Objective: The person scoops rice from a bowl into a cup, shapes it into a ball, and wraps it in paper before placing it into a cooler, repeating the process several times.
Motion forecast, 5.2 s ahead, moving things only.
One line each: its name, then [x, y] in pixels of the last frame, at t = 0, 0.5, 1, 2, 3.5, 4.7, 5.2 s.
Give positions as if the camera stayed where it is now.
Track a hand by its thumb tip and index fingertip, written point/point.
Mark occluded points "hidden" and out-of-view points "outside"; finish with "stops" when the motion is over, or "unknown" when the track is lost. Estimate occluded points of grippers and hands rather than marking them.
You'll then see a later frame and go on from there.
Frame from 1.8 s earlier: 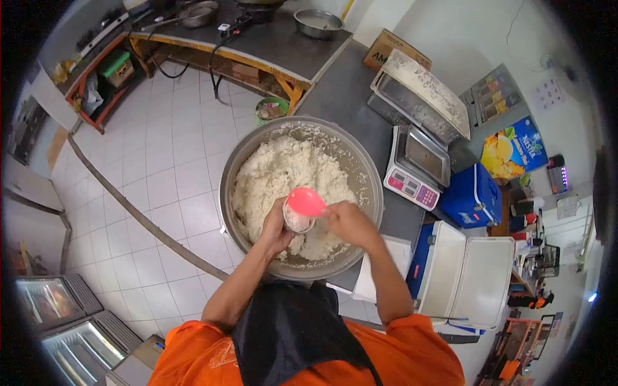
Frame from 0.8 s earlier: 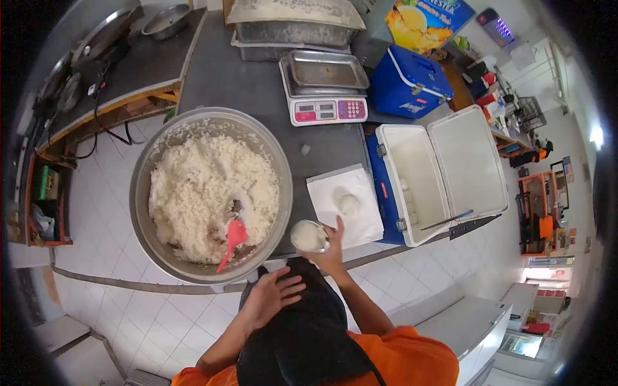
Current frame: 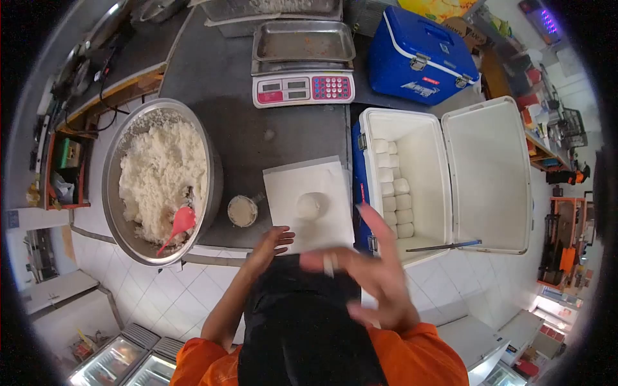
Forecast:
left hand: [277, 230]/[288, 229] [282, 232]/[289, 232] [298, 239]/[293, 227] [284, 257]/[279, 250] [299, 238]/[298, 234] [312, 225]/[311, 211] [303, 224]/[300, 209]
right hand: [348, 310]/[343, 225] [368, 311]/[336, 289] [329, 236]/[333, 232] [286, 151]/[288, 153] [332, 240]/[333, 234] [315, 212]/[315, 208] [323, 228]/[325, 216]

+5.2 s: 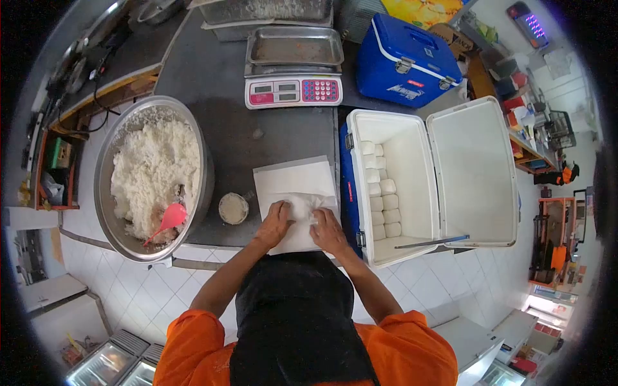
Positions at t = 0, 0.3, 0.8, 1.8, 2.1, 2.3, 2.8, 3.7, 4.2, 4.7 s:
small measuring cup: [234, 208] [234, 208] [234, 208] [234, 208] [234, 208] [234, 208] [234, 208] [234, 208] [246, 230] [296, 204]
rice ball: [301, 207] [300, 203] [300, 209] [346, 209] [384, 195] [390, 173] [381, 176] hidden hidden hidden
rice ball: hidden hidden hidden hidden hidden hidden hidden hidden [253, 227] [272, 216]
white wrapping paper sheet: [301, 206] [300, 204] [300, 209] [346, 209] [385, 195] [390, 173] [381, 176] hidden hidden hidden
white wrapping paper sheet: [295, 181] [295, 181] [295, 181] [295, 181] [295, 181] [295, 181] [295, 181] [295, 200] [298, 211] [298, 211]
left hand: [292, 222]/[290, 206] [282, 202]/[286, 193] [287, 219]/[287, 200] [344, 200]/[347, 205] [380, 184]/[383, 189] [385, 170]/[375, 166] [284, 253]/[290, 245] [280, 237]/[275, 220] [225, 220]/[250, 217] [306, 217]/[304, 203]
right hand: [313, 225]/[314, 213] [323, 201]/[327, 194] [303, 223]/[313, 202] [346, 220]/[359, 198] [391, 202]/[398, 179] [395, 180]/[395, 160] [379, 177]/[376, 173] [265, 217]/[274, 189] [243, 248]/[260, 208] [338, 254]/[366, 227]

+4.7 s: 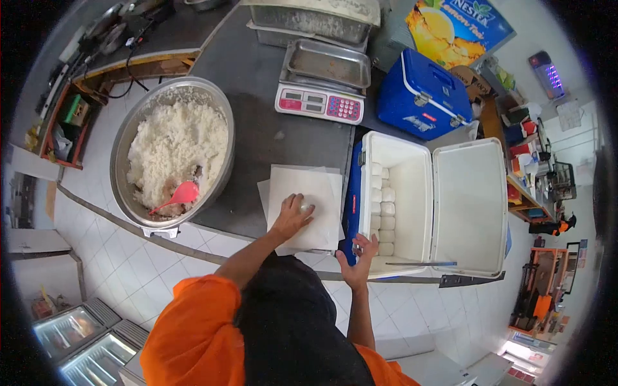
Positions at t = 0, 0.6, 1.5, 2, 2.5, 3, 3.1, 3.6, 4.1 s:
pink rice scoop: [183, 194] [183, 194] [191, 189] [163, 196] [203, 205] [197, 181] [187, 164] [171, 156] [166, 152]
small measuring cup: [303, 206] [227, 248] [129, 246] [126, 213] [124, 212] [103, 205] [129, 194] [145, 165] [146, 162]
rice ball: [279, 212] [302, 204] stops
left hand: [310, 219]/[311, 206] [230, 242]/[225, 236] [115, 244]/[124, 238] [124, 205]/[122, 208] [123, 204]/[121, 207] [88, 208]/[94, 203] [110, 194]/[121, 187] [128, 160]/[137, 149] [131, 157]/[141, 146]
right hand: [335, 256]/[365, 236] [319, 218]/[337, 194] [172, 180]/[171, 176] [149, 190]/[150, 187] [191, 192]/[197, 192] [182, 169]/[189, 175] [171, 154]/[176, 164] [146, 166]/[150, 151] [143, 170]/[141, 156]

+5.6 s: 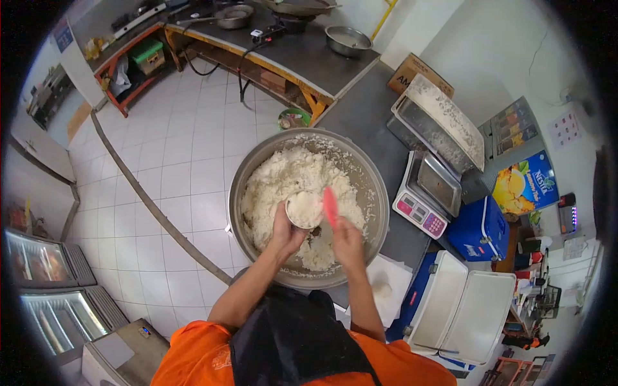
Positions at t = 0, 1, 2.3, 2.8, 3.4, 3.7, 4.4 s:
pink rice scoop: [330, 207] [318, 242] stops
small measuring cup: [304, 210] [333, 286] [339, 276] stops
left hand: [289, 198]/[307, 192] [327, 266]/[344, 266] [380, 322]/[378, 306] [357, 316]/[365, 313] [385, 290]/[389, 284] [378, 310]/[384, 300] [376, 307]/[382, 297]
right hand: [338, 228]/[332, 223] [318, 302]/[384, 281] [388, 306]/[388, 305] [388, 324]/[389, 318] [392, 280]/[394, 274] [385, 280]/[387, 268] [387, 294]/[387, 294]

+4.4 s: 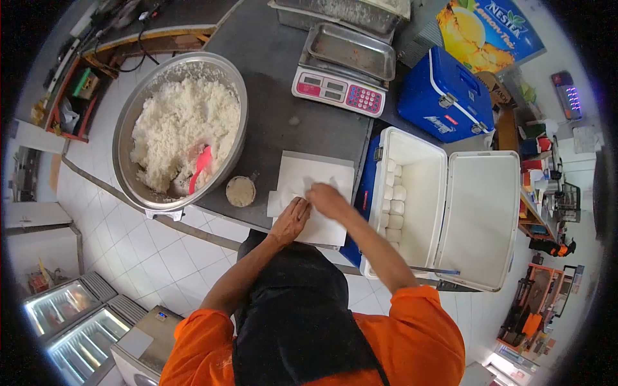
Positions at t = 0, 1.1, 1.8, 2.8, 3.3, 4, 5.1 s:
small measuring cup: [240, 191] [240, 191] [240, 191] [240, 191] [240, 191] [240, 191] [303, 204]
rice ball: [304, 200] [308, 206] [307, 202] [332, 205] [410, 186] [394, 182] hidden
white wrapping paper sheet: [304, 202] [311, 207] [310, 202] [334, 205] [423, 185] [401, 180] hidden
left hand: [303, 220]/[308, 205] [300, 217]/[303, 204] [295, 198]/[297, 192] [333, 188]/[336, 197] [410, 192]/[399, 182] [318, 246]/[317, 243] [306, 222]/[286, 184]
right hand: [311, 200]/[313, 200] [315, 217]/[317, 209] [320, 202]/[322, 198] [324, 219]/[343, 199] [415, 196]/[418, 178] [391, 179]/[392, 179] [319, 192]/[299, 191]

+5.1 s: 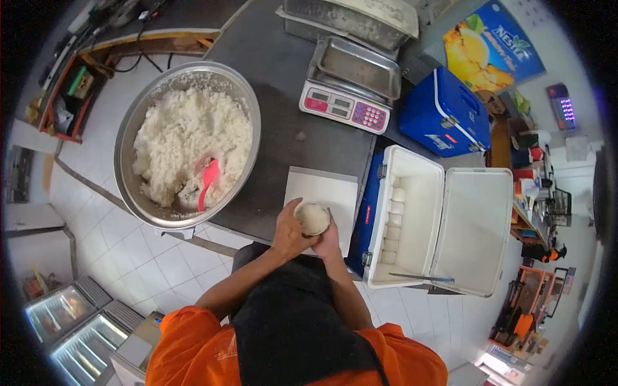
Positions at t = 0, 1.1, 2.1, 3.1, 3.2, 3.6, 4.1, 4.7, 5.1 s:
pink rice scoop: [210, 177] [210, 177] [153, 163] [158, 176] [167, 179] [165, 173] [179, 183] [173, 180] [127, 149]
small measuring cup: [312, 219] [259, 251] [140, 205] [139, 204] [137, 205] [138, 205] [138, 206] [123, 198] [154, 172]
rice ball: [312, 218] [325, 210] [325, 210] [325, 210] [325, 210] [325, 210] [325, 210] [325, 210] hidden
left hand: [318, 238]/[300, 202] [251, 254]/[260, 239] [132, 198]/[128, 197] [131, 198]/[125, 194] [129, 197]/[123, 194] [130, 197]/[125, 195] [127, 197]/[125, 195] [89, 197]/[100, 186] [129, 159]/[137, 151]
right hand: [328, 208]/[308, 207] [264, 255]/[269, 241] [165, 167]/[170, 159] [172, 171]/[169, 164] [179, 168]/[178, 165] [178, 166]/[177, 163] [190, 176]/[191, 174] [182, 170]/[181, 170] [140, 159]/[138, 143]

